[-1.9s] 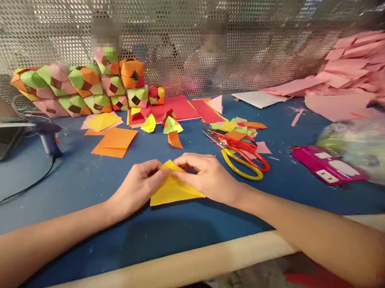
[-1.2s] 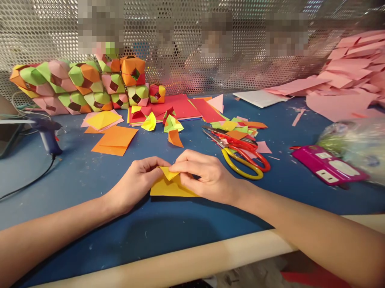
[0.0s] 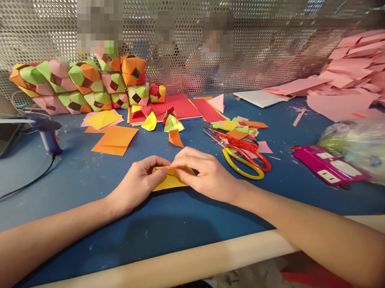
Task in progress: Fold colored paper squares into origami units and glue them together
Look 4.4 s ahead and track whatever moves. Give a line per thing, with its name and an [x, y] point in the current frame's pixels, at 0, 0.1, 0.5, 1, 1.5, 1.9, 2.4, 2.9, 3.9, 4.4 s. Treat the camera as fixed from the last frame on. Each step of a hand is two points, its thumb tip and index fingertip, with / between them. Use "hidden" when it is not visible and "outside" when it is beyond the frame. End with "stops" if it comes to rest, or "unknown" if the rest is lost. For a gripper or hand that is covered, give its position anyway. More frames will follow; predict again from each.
left hand: [169, 168]/[173, 170] [169, 168]/[174, 171] [166, 171]/[173, 172] [169, 169]/[176, 170] [171, 171]/[170, 176] [170, 168]/[167, 173] [168, 164]/[160, 168] [169, 169]/[171, 168] [168, 173]/[173, 169] [172, 172]/[176, 162]
right hand: [180, 170]/[171, 172] [180, 170]/[171, 171] [179, 169]/[172, 170] [179, 169]/[173, 170] [175, 171]/[171, 170] [179, 166]/[175, 164] [179, 154]/[175, 153] [178, 171]/[174, 169] [174, 172]/[173, 173] [176, 170]/[173, 175]

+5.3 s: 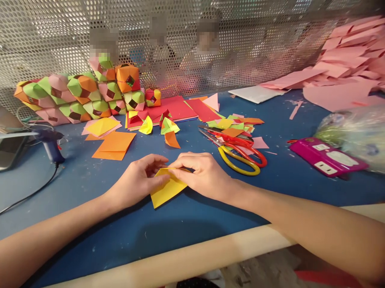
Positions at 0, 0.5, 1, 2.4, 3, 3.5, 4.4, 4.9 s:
yellow origami paper: [167, 187] [168, 180] [166, 177] [158, 168] [158, 168] [163, 168] [166, 172] [168, 184]
left hand: [167, 174]/[170, 166] [165, 172]/[166, 172] [162, 169]/[163, 172] [155, 164]/[146, 164] [154, 164]/[145, 165] [159, 165]/[154, 164] [163, 168]/[163, 171] [164, 174]/[156, 180]
right hand: [172, 169]/[169, 175] [174, 163]/[168, 168] [177, 165]/[167, 168] [164, 158]/[165, 160] [156, 157]/[161, 158] [164, 159]/[164, 159] [164, 161]/[165, 164] [161, 166]/[162, 170]

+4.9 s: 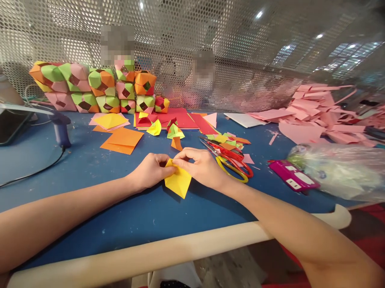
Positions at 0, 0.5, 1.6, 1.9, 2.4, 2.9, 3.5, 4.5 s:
yellow origami paper: [178, 178] [174, 165] [171, 158] [169, 160] [173, 158] [171, 162] stops
left hand: [175, 169]/[166, 174] [169, 159]/[166, 163] [165, 160]/[160, 161] [168, 161]/[161, 161] [167, 159]/[161, 160] [169, 161]/[165, 160] [174, 160]/[171, 161] [171, 159]/[170, 161]
right hand: [175, 161]/[175, 165] [176, 157]/[178, 162] [174, 161]/[180, 155] [181, 160]/[182, 163] [179, 148]/[174, 152] [172, 158]/[173, 158] [174, 157]/[175, 159] [173, 160]/[174, 154]

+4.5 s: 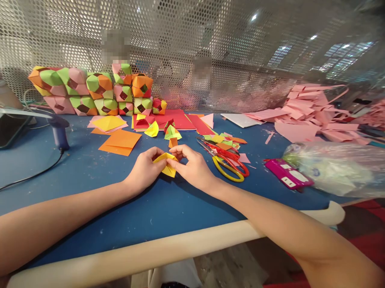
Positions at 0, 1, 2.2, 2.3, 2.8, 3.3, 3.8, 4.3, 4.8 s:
yellow origami paper: [167, 164] [167, 162] [170, 167] [171, 166] [170, 172] [175, 151] [189, 135] [187, 135] [181, 152]
folded orange origami unit: [173, 143] [173, 143] [173, 143] [173, 143] [173, 143] [173, 143] [173, 143] [160, 143] [170, 150]
left hand: [167, 160]/[167, 161] [166, 161]/[166, 162] [169, 157]/[172, 161] [168, 156]/[170, 162] [164, 168]/[165, 166] [168, 157]/[165, 155] [175, 139]/[170, 140] [160, 140]/[158, 138] [172, 147]/[167, 148]
right hand: [170, 161]/[171, 155] [174, 155]/[172, 162] [171, 159]/[172, 166] [171, 159]/[173, 166] [169, 164]/[166, 168] [180, 146]/[182, 151] [191, 134]/[192, 136] [190, 134]/[189, 136] [181, 144]/[176, 147]

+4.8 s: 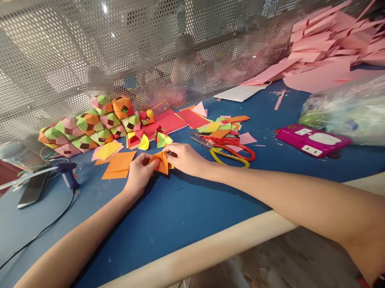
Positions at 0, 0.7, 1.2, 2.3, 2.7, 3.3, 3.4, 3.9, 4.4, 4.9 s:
yellow origami paper: [169, 162] [160, 162] [152, 162] [158, 155] [156, 159] [165, 166] [165, 167] [167, 169] [169, 173] [161, 166]
folded orange origami unit: [160, 162] [161, 170] [159, 168] [155, 163] [161, 165] [160, 171] [159, 167] [167, 177] [176, 175] [164, 173]
left hand: [159, 160]/[155, 163] [159, 168]/[158, 159] [157, 168]/[158, 158] [156, 163]/[155, 157] [163, 168]/[161, 157] [164, 168]/[166, 155] [161, 166]/[167, 156] [166, 173]/[173, 162] [167, 171]/[171, 168] [162, 164]/[157, 162]
right hand: [166, 155]/[162, 159] [163, 161]/[157, 157] [161, 163]/[157, 159] [162, 163]/[170, 167] [164, 156]/[166, 163] [166, 157]/[169, 161] [166, 160]/[170, 164] [164, 160]/[167, 161] [167, 161]/[168, 167] [162, 161]/[165, 161]

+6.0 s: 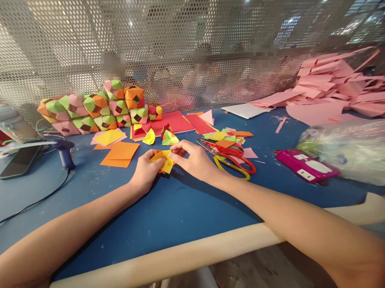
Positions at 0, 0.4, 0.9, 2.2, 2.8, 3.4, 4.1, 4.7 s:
folded orange origami unit: [159, 156] [164, 165] [165, 169] [168, 152] [167, 157] [174, 162] stops
right hand: [171, 156]/[172, 153] [172, 158]/[182, 163] [172, 157]/[175, 163] [174, 155]/[180, 161] [170, 159]/[170, 161] [173, 151]/[172, 161] stops

